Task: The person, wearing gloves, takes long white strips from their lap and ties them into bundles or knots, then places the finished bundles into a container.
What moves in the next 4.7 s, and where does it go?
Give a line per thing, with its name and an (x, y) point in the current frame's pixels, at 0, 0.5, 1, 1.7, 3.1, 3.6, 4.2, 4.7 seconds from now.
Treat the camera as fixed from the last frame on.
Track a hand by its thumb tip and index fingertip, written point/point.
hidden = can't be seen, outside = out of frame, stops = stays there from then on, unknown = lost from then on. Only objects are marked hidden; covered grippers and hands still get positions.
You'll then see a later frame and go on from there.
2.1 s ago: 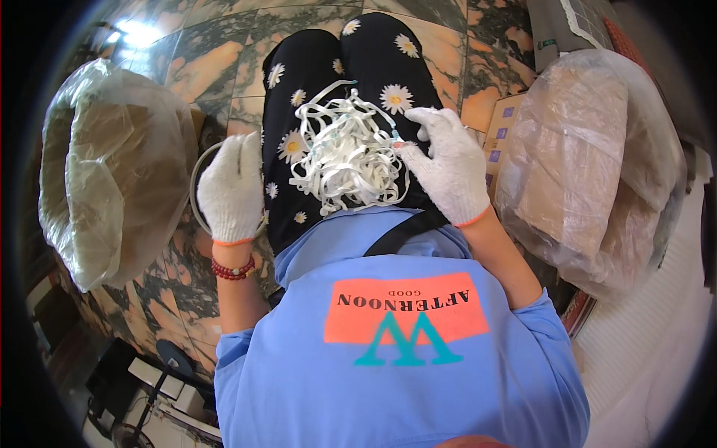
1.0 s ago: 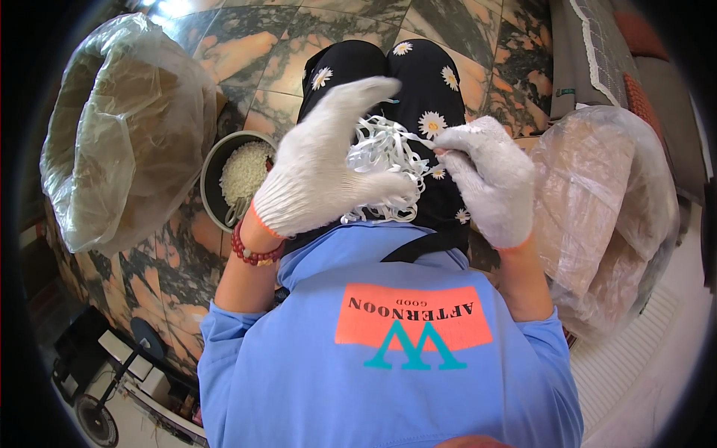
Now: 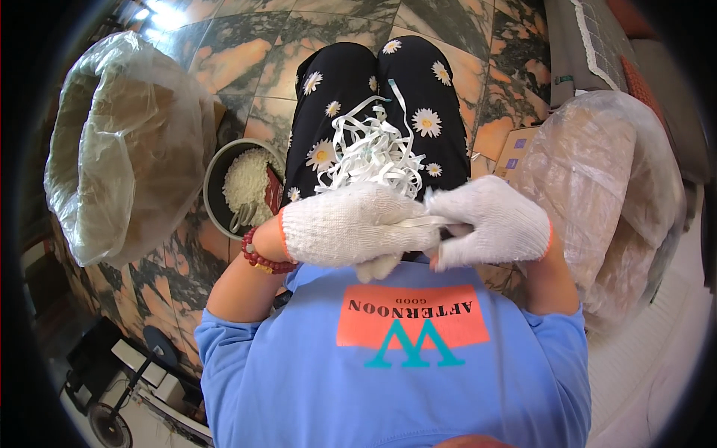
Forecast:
white strip: (432, 222) (488, 227) (614, 146) hidden hidden hidden hidden hidden
white strip: hidden hidden hidden (427, 160) (466, 176) (457, 166) (438, 159) (471, 173)
left hand: (429, 237)/(426, 251) (422, 279)/(405, 305) (395, 251)/(384, 275) (392, 187)/(398, 193) (432, 211)/(401, 251) (418, 211)/(391, 252) (417, 169)/(425, 207) (411, 196)/(406, 228)
right hand: (428, 256)/(419, 214) (628, 139)/(616, 178) (687, 171)/(678, 175) (441, 166)/(448, 166) (527, 91)/(527, 125) (516, 82)/(514, 105) (475, 124)/(441, 130) (552, 102)/(548, 137)

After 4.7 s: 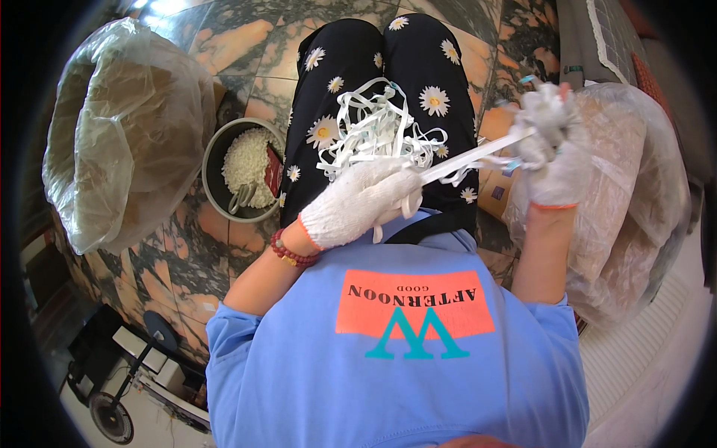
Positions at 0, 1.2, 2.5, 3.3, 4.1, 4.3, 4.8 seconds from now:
white strip: (479, 153) (669, 259) hidden hidden hidden hidden hidden
white strip: hidden hidden (441, 154) (456, 120) (413, 142) (428, 105) (416, 125)
left hand: (416, 175)/(411, 208) (233, 164)/(242, 162) (357, 136)/(351, 119) (410, 134)/(427, 117) (425, 118)/(429, 108) (397, 103)/(408, 107) (378, 107)/(388, 109)

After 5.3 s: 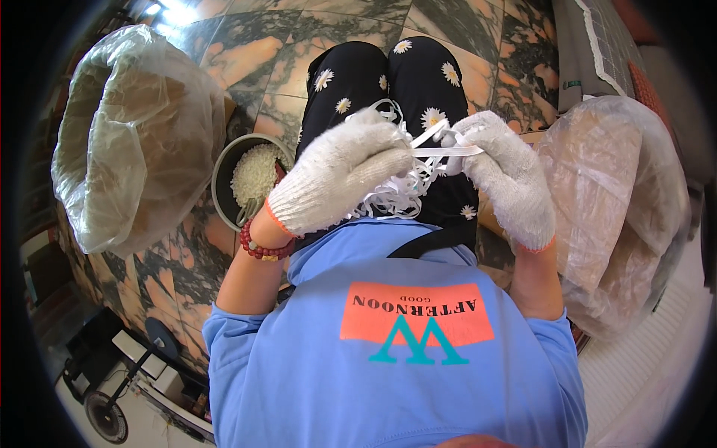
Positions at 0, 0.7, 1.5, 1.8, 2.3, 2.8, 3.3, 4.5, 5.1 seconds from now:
white strip: (437, 149) (464, 162) (474, 189) (462, 203) (548, 185) hidden hidden hidden hidden
white strip: hidden hidden hidden hidden hidden (424, 171) (487, 169) (470, 187) (508, 176)
left hand: (400, 162)/(398, 164) (461, 201)/(461, 216) (425, 215)/(430, 239) (412, 173)/(438, 198) (376, 140)/(432, 175) (374, 170)/(400, 168) (459, 207)/(450, 208) (433, 207)/(428, 233) (411, 214)/(396, 240)
right hand: (460, 154)/(454, 156) (468, 157)/(452, 173) (589, 100)/(578, 149) (557, 98)/(554, 163) (644, 180)/(630, 167) (437, 174)/(440, 167) (503, 150)/(507, 141) (548, 120)/(523, 146) (625, 123)/(618, 140)

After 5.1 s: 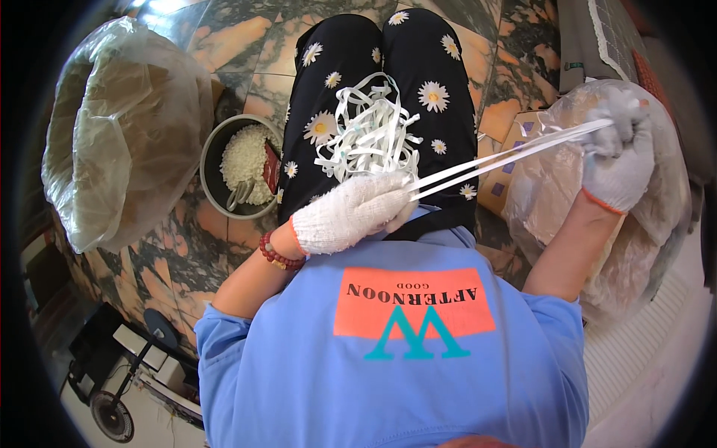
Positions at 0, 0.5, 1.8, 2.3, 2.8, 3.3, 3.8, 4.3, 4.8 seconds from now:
white strip: (510, 155) (449, 174) (619, 198) hidden hidden hidden hidden hidden hidden
white strip: hidden hidden hidden (422, 169) (455, 175) (494, 178) (664, 222) hidden hidden
left hand: (405, 194)/(390, 222) (419, 191)/(415, 212) (385, 173)/(396, 187) (380, 167)/(396, 145) (438, 202)/(437, 197) (415, 206)/(403, 219) (265, 159)/(264, 176) (230, 144)/(233, 141) (251, 121)/(261, 118)
right hand: (633, 107)/(627, 124) (471, 156)/(457, 189) (669, 230)/(673, 188) (426, 171)/(421, 160) (474, 147)/(449, 142) (570, 127)/(571, 158) (704, 255)/(705, 256) (640, 231)/(646, 211) (648, 172)/(633, 152)

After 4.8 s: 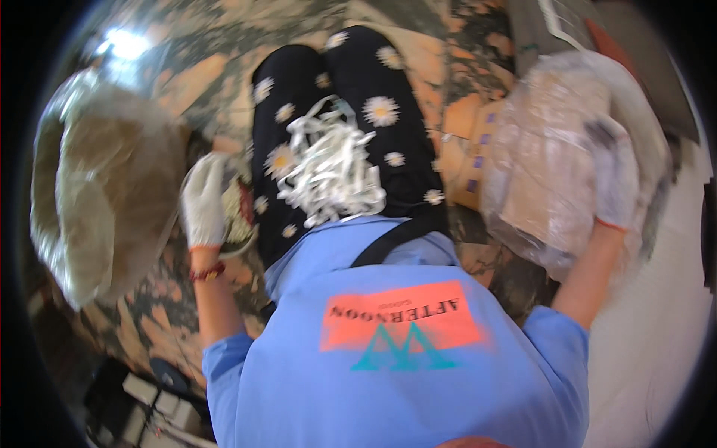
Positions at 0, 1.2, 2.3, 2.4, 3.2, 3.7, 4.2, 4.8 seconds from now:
white strip: hidden (323, 108) (380, 124) (361, 124) (391, 142) (396, 160) (426, 194) (398, 161)
left hand: (218, 162)/(227, 158) (271, 144)/(283, 143) (361, 152)/(388, 179) (356, 144)/(391, 163) (388, 160)/(394, 193) (370, 186)/(371, 212) (391, 239)/(383, 270) (366, 208)/(362, 234)
right hand: (622, 139)/(603, 122) (340, 102)/(331, 93) (434, 87)/(422, 75) (449, 93)/(429, 72) (459, 57)/(454, 33) (418, 159)/(421, 167) (499, 51)/(502, 89) (492, 26)/(477, 57)

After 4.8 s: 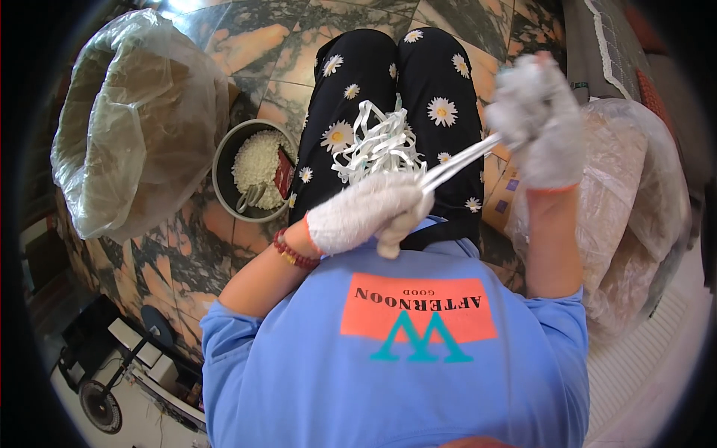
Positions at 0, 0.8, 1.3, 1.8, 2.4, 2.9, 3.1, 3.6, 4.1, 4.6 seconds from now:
white strip: (462, 160) (577, 201) hidden hidden hidden hidden hidden hidden hidden hidden
white strip: hidden hidden hidden (431, 141) (490, 133) (564, 146) (525, 124) (476, 162) (473, 129) (507, 146)
left hand: (420, 197)/(410, 220) (401, 148)/(417, 167) (265, 141)/(270, 140) (311, 129)/(309, 115) (469, 156)/(461, 183) (486, 165)/(478, 189) (467, 155)/(472, 173) (467, 174)/(465, 179) (404, 180)/(410, 151) (447, 159)/(454, 157)

